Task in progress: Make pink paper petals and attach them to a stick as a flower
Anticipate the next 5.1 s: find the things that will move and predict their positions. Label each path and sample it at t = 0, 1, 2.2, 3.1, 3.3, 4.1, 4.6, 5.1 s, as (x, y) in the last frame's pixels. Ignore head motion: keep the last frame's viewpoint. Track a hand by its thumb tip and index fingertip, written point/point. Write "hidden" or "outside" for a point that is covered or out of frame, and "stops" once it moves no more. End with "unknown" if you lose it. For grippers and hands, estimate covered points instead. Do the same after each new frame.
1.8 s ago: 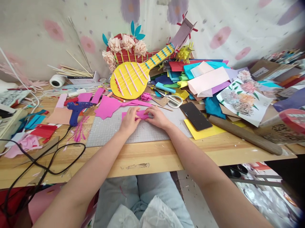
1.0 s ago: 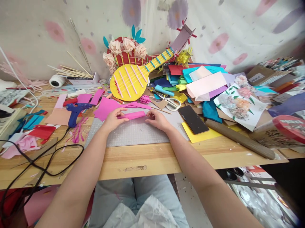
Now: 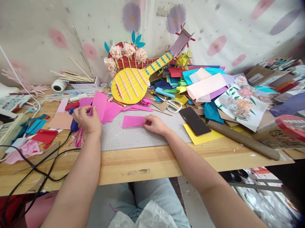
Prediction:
pink paper rectangle: (99, 104) (108, 112) stops
left hand: (94, 107)/(91, 108) (130, 119)/(127, 112) (130, 119)/(128, 116) (131, 119)/(131, 119) (130, 119)/(132, 119) (140, 124)/(133, 119) (131, 123)/(132, 118) (129, 122)/(129, 115)
right hand: (146, 125)/(144, 125) (147, 120)/(148, 115) (149, 119)/(148, 117) (149, 119)/(148, 116) (149, 119)/(148, 115) (142, 122)/(141, 112) (152, 123)/(146, 114) (153, 120)/(147, 114)

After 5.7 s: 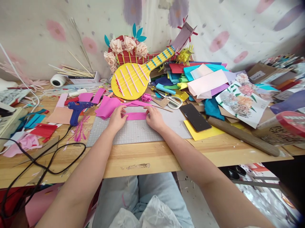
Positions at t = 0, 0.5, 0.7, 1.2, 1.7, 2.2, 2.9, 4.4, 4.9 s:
left hand: (127, 115)/(127, 108) (134, 116)/(134, 108) (135, 117)/(135, 109) (138, 118)/(138, 110) (131, 114)/(128, 108) (135, 121)/(136, 120) (134, 120)/(134, 121) (130, 121)/(137, 118) (130, 117)/(135, 110)
right hand: (149, 116)/(143, 109) (146, 116)/(142, 106) (145, 116)/(141, 107) (140, 117)/(138, 116) (141, 117)/(138, 120) (141, 121)/(141, 120) (141, 118)/(143, 119) (146, 118)/(141, 116) (149, 117)/(146, 113)

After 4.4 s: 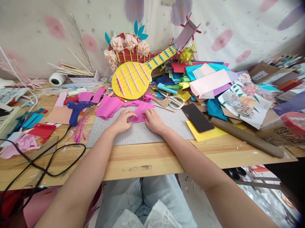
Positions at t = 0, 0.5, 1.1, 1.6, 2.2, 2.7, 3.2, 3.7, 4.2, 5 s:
pink paper rectangle: (141, 112) (142, 113) (138, 110) stops
left hand: (131, 121)/(138, 118) (131, 117)/(136, 110) (128, 119)/(136, 109) (132, 119)/(135, 118) (131, 119)/(134, 116) (136, 116)/(134, 117) (136, 116)/(135, 117) (137, 115)/(136, 115) (138, 118)/(136, 116) (126, 116)/(135, 113)
right hand: (147, 118)/(142, 116) (151, 117)/(147, 113) (153, 115)/(149, 108) (148, 120)/(140, 114) (146, 119)/(140, 115) (145, 119)/(139, 115) (141, 118)/(139, 115) stops

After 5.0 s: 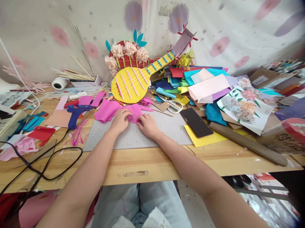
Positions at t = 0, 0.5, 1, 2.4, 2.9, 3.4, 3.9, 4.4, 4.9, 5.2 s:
pink paper rectangle: (134, 113) (140, 117) (138, 118) (138, 114) stops
left hand: (125, 120)/(133, 117) (139, 122)/(136, 113) (131, 121)/(135, 115) (135, 122)/(138, 111) (133, 123)/(136, 122) (134, 123)/(135, 122) (137, 120)/(135, 122) (137, 121)/(134, 122) (136, 121)/(138, 120) (138, 122)/(138, 120)
right hand: (138, 122)/(137, 121) (151, 115)/(147, 111) (150, 118)/(145, 115) (143, 120)/(139, 115) (147, 123)/(144, 123) (143, 122)/(142, 117) (143, 121)/(142, 119) stops

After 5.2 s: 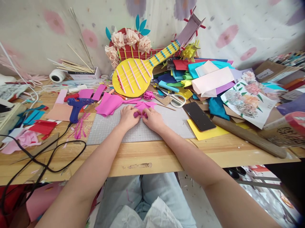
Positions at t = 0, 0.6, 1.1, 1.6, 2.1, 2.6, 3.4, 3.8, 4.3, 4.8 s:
pink paper rectangle: (141, 109) (141, 110) (141, 110) (145, 114) (141, 106) (137, 105) (139, 109) stops
left hand: (140, 116)/(140, 114) (142, 116)/(140, 114) (135, 110)/(136, 107) (139, 113)/(141, 113) (136, 116)/(138, 108) (131, 107)/(131, 107) (139, 117)/(139, 116) (138, 117)/(137, 118) stops
right hand: (143, 116)/(143, 114) (146, 116)/(143, 112) (148, 115)/(143, 112) (151, 109)/(148, 107) (155, 108)/(152, 108) (150, 114)/(143, 108) (145, 117)/(141, 112) (142, 118)/(141, 112) (142, 117)/(141, 112) (145, 116)/(140, 112)

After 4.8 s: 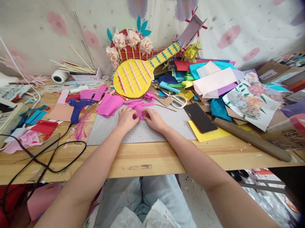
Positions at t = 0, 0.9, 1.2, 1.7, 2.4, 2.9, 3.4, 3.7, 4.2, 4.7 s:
right hand: (146, 117)/(141, 113) (146, 117)/(141, 117) (146, 119)/(141, 121) (145, 118)/(140, 118) stops

